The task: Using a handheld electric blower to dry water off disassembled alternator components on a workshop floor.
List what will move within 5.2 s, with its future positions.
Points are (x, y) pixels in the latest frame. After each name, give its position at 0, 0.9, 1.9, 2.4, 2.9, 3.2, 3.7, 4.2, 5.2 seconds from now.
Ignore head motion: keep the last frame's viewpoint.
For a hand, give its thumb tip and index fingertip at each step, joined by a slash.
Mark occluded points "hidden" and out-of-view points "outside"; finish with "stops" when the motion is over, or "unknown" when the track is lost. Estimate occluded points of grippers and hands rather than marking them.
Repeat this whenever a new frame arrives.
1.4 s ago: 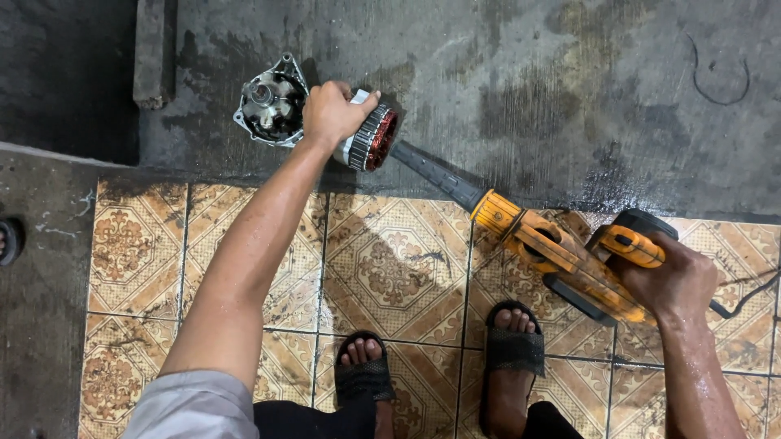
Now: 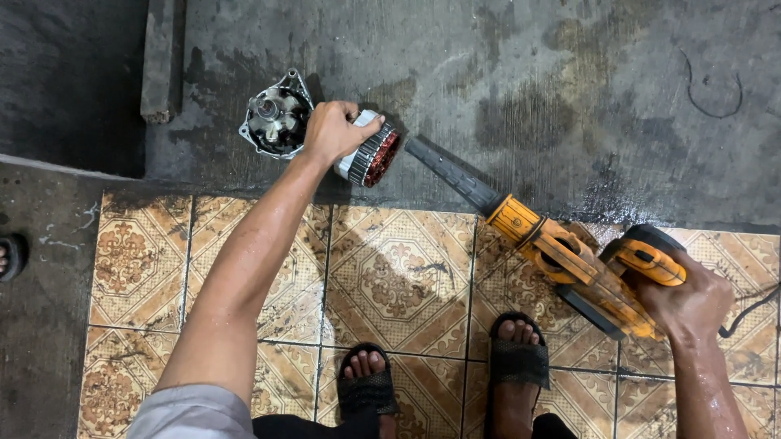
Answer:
orange and black electric blower: (571, 262) (578, 269) (571, 281) (552, 279) (552, 272) (552, 266) (560, 257) (593, 282) (617, 264)
alternator stator housing with copper windings: (370, 151) (374, 151) (376, 151) (390, 153) (374, 151) (373, 151) (370, 151) (372, 152) (361, 145)
left hand: (382, 119)/(359, 114) (388, 122)/(363, 115) (393, 120)/(368, 113) (406, 122)/(380, 135) (383, 113)/(361, 128) (381, 114)/(362, 133) (377, 112)/(358, 133) (379, 100)/(361, 109) (495, 237)/(514, 212)
right hand: (639, 269)/(667, 244) (652, 278)/(670, 254) (652, 287)/(658, 267) (633, 276)/(638, 254) (627, 274)/(640, 245) (620, 269)/(631, 250) (620, 265)/(641, 237) (674, 288)/(682, 281) (468, 311)/(466, 310)

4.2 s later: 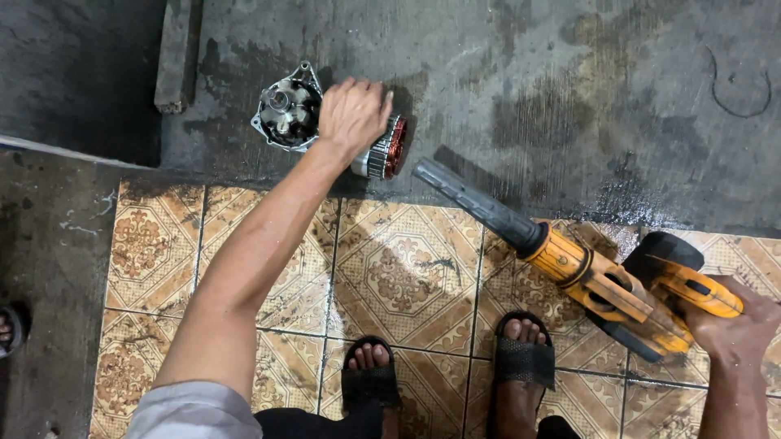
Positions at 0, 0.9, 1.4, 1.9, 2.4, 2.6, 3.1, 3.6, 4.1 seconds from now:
orange and black electric blower: (604, 283) (629, 264) (638, 270) (631, 272) (632, 272) (627, 275) (602, 270) (595, 278) (588, 274)
alternator stator housing with copper windings: (382, 145) (371, 137) (371, 137) (368, 137) (371, 140) (371, 140) (371, 140) (374, 127) (369, 172)
left hand: (390, 93)/(372, 102) (503, 233)/(524, 209) (517, 240)/(528, 214) (509, 240)/(518, 218) (504, 255)/(506, 220) (500, 261)/(495, 226) (464, 239)/(456, 208) (373, 162)/(383, 160) (398, 203)/(391, 190)
right hand: (689, 292)/(697, 285) (473, 307)/(471, 306) (350, 175)/(328, 172) (383, 140)/(366, 183) (406, 198)/(376, 192) (441, 306)/(423, 300) (634, 225)/(645, 233) (625, 231)/(651, 190) (623, 220)/(636, 204)

